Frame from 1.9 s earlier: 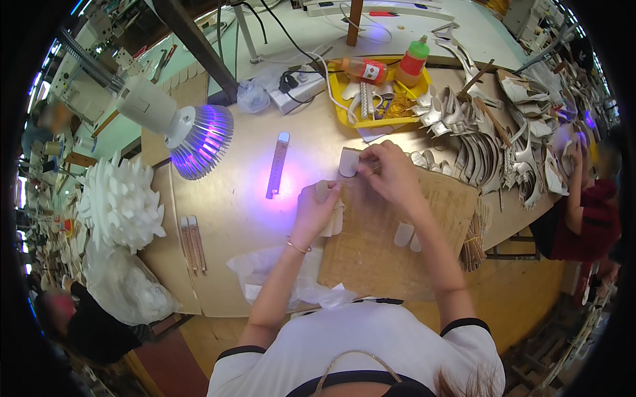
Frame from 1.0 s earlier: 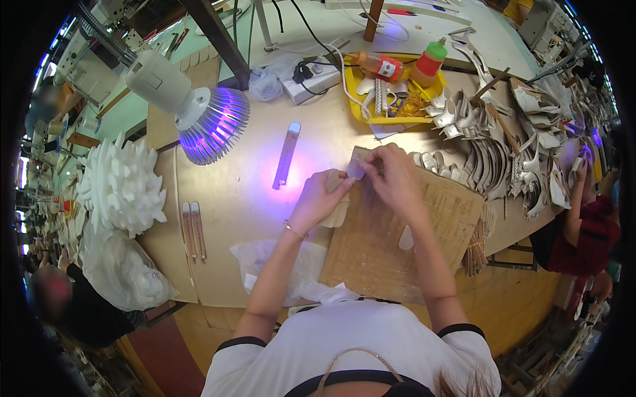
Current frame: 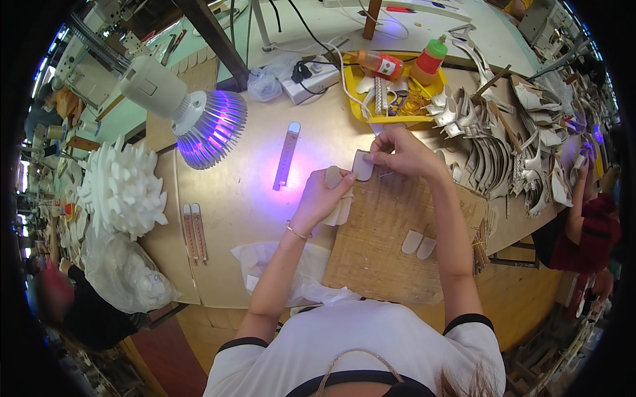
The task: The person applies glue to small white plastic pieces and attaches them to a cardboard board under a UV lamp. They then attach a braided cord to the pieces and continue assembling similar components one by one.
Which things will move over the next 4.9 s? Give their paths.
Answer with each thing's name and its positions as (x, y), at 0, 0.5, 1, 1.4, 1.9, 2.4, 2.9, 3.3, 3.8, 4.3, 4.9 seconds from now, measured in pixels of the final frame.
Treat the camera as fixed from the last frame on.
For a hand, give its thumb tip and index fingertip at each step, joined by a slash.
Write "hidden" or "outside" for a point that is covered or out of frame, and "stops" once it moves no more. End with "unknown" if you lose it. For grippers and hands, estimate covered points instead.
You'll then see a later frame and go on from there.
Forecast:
white rounded tab: hidden hidden hidden hidden hidden (366, 176) (372, 217) (378, 180) (372, 171) stops
small stack of cream tabs: (339, 204) (340, 204) (335, 204) (332, 203) (336, 203) (343, 218) (346, 239) (347, 217) (364, 207) stops
left hand: (354, 175)/(351, 181) (354, 175)/(350, 181) (350, 176)/(345, 181) (347, 175)/(342, 180) (328, 163)/(337, 167) (342, 184)/(341, 172) (366, 209)/(364, 203) (354, 199)/(360, 180) (357, 212)/(368, 181) stops
right hand: (367, 158)/(374, 160) (366, 158)/(374, 158) (354, 166)/(361, 161) (351, 156)/(359, 162) (360, 163)/(364, 156) (379, 179)/(379, 157) (386, 206)/(392, 182) (382, 172)/(383, 169) (377, 160)/(379, 159) (373, 162)/(376, 159) (373, 156)/(379, 153)

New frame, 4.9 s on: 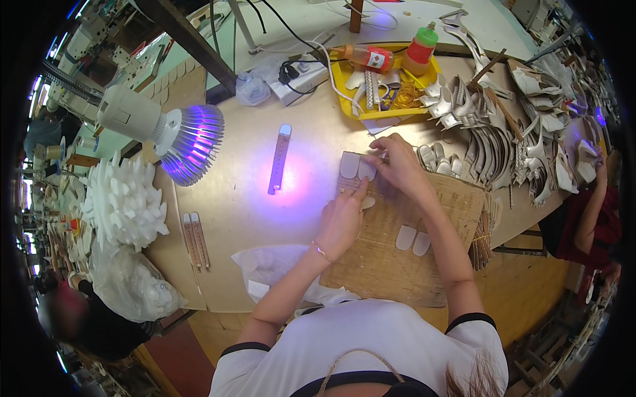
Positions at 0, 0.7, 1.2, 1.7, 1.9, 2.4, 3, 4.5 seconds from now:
white rounded tab: hidden hidden (377, 175) (386, 213) (390, 207) (385, 172) stops
small stack of cream tabs: (366, 203) (354, 228) (358, 241) (362, 243) (363, 236) hidden hidden (379, 238)
left hand: (354, 209)/(364, 179) (364, 201)/(363, 184) (375, 206)/(380, 208) (382, 212)/(378, 209) (383, 206)/(380, 200) (376, 207)/(377, 186) (378, 205)/(378, 184) (397, 206)/(399, 212)
right hand: (368, 153)/(374, 149) (361, 166)/(372, 150) (389, 176)/(389, 166) (392, 205)/(399, 191) (390, 194)/(394, 189) (386, 160)/(389, 160) (384, 160)/(389, 158) (408, 195)/(407, 186)

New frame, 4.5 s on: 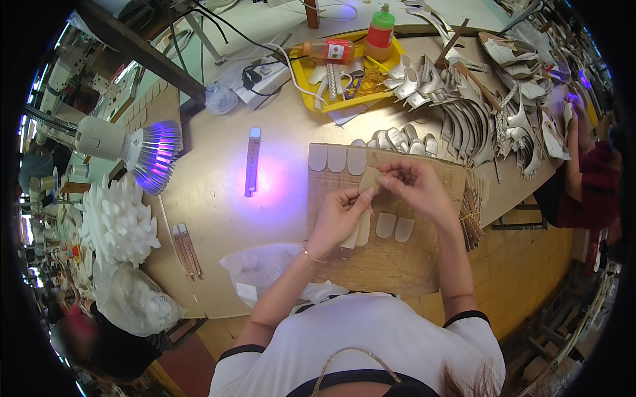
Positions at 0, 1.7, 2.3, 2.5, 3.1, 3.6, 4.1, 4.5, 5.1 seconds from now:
brown cardboard board: (383, 219) (383, 219) (378, 218) (375, 219) (286, 203) (283, 205) (285, 204) (277, 205) (291, 203)
white rounded tab: (370, 182) (376, 164) (245, 171) stops
small stack of cream tabs: (358, 228) hidden (302, 223) (297, 232) hidden hidden hidden hidden hidden
rubber-banded bundle of braided silver straps: (471, 216) (471, 216) (471, 216) (471, 216) (471, 216) (455, 199) (457, 195) (468, 202) (504, 225)
left hand: (371, 193)/(375, 199) (373, 197)/(370, 176) (306, 187)/(293, 170) (309, 203)/(307, 191) (219, 212)/(225, 201) stops
right hand: (380, 181)/(380, 172) (372, 154)/(375, 151) (463, 188)/(475, 179) (467, 221)/(472, 217) (401, 172)/(424, 163) (449, 168)/(454, 167) (444, 226)/(486, 192) (464, 230)/(491, 201) (508, 260)/(492, 187)

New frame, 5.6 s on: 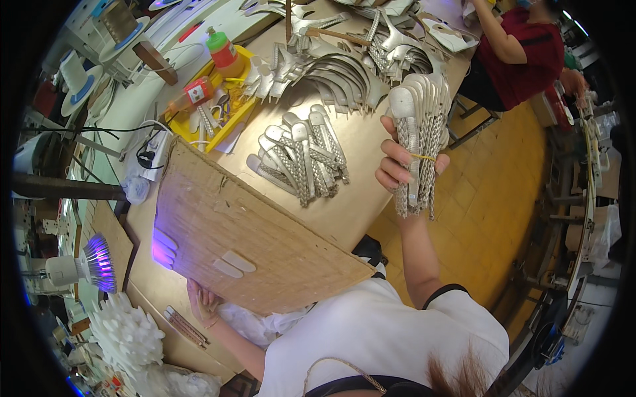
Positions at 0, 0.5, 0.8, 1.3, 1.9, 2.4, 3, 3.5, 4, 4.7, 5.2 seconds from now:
brown cardboard board: (244, 238) (248, 243) (250, 242) (250, 240) (267, 230) (261, 233) stops
small stack of cream tabs: hidden hidden hidden hidden (212, 297) (298, 295) (337, 262) (341, 265) stops
rubber-banded bundle of braided silver straps: (418, 142) (408, 133) (413, 137) (393, 129) (385, 132) (354, 146) (334, 164) (336, 158) (332, 155) (335, 154) (338, 153)
left hand: (188, 281)/(191, 271) (188, 285)/(192, 277) (189, 285)/(192, 278) (189, 283)/(193, 276) (199, 272)/(200, 264) (309, 255)/(307, 222) (341, 217)/(339, 195) (347, 225)/(339, 196) (342, 225)/(330, 202) (353, 229)/(334, 198) (354, 229)/(339, 202)
right hand: (443, 172)/(378, 116) (436, 159)/(371, 108) (444, 151)/(385, 113) (429, 142)/(368, 107) (388, 159)/(359, 105) (378, 201)/(336, 104) (373, 135)/(317, 118) (377, 136)/(315, 118) (372, 135)/(306, 122) (378, 136)/(307, 121) (379, 139)/(308, 122)

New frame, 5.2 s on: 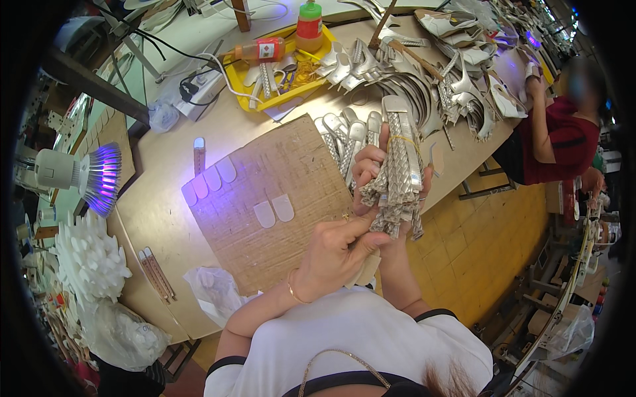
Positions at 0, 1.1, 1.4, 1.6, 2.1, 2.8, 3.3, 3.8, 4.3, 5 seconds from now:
white rounded tab: hidden hidden hidden hidden (245, 223) (247, 191) (238, 184) (251, 162) (250, 161) (244, 160)
small stack of cream tabs: (367, 269) (363, 273) (300, 261) (277, 251) (253, 237) (253, 242) hidden hidden hidden (274, 210)
rubber-banded bundle of braided silver straps: (399, 167) (404, 164) (438, 155) (413, 165) stops
left hand: (388, 240)/(382, 210) (380, 241)/(380, 227) (290, 217)/(313, 220) (250, 212)/(276, 209) (221, 200)/(240, 191) (250, 203)/(255, 198) (253, 193)/(246, 186) (266, 196)/(256, 179) (266, 189)/(254, 170) (267, 192)/(258, 173)
right hand: (437, 169)/(381, 127) (432, 182)/(377, 138) (420, 180)/(433, 168) (414, 175)/(442, 159) (257, 234)/(253, 214) (259, 193)/(254, 176) (251, 179)/(252, 178) (253, 153)/(256, 151) (256, 149)/(257, 147) (237, 178)/(238, 169)

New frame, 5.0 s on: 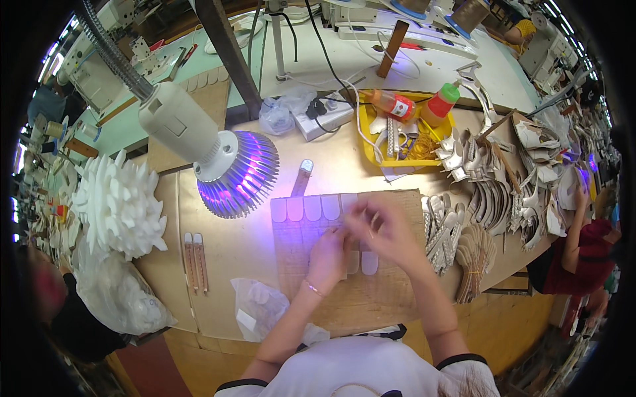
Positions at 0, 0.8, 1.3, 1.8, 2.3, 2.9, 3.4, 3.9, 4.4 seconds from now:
white rounded tab: hidden hidden (350, 263) (370, 258) (366, 237) (369, 203) stops
small stack of cream tabs: (352, 256) (353, 272) (347, 252) (326, 255) (354, 271) hidden hidden (359, 257) (358, 259)
left hand: (352, 238)/(349, 217) (360, 233)/(360, 220) (342, 221)/(347, 213) (326, 222)/(326, 215) (354, 237)/(357, 239) (366, 232)/(366, 214) (367, 233)/(366, 214) (365, 226)/(362, 214) (350, 218)/(364, 216)
right hand: (351, 224)/(350, 214) outside/(387, 377) (352, 277)/(356, 263) (378, 259)/(372, 244) (373, 240)/(369, 230) (369, 192)/(372, 189) (367, 192)/(370, 189) (376, 190)/(384, 185) (375, 256)/(375, 253)

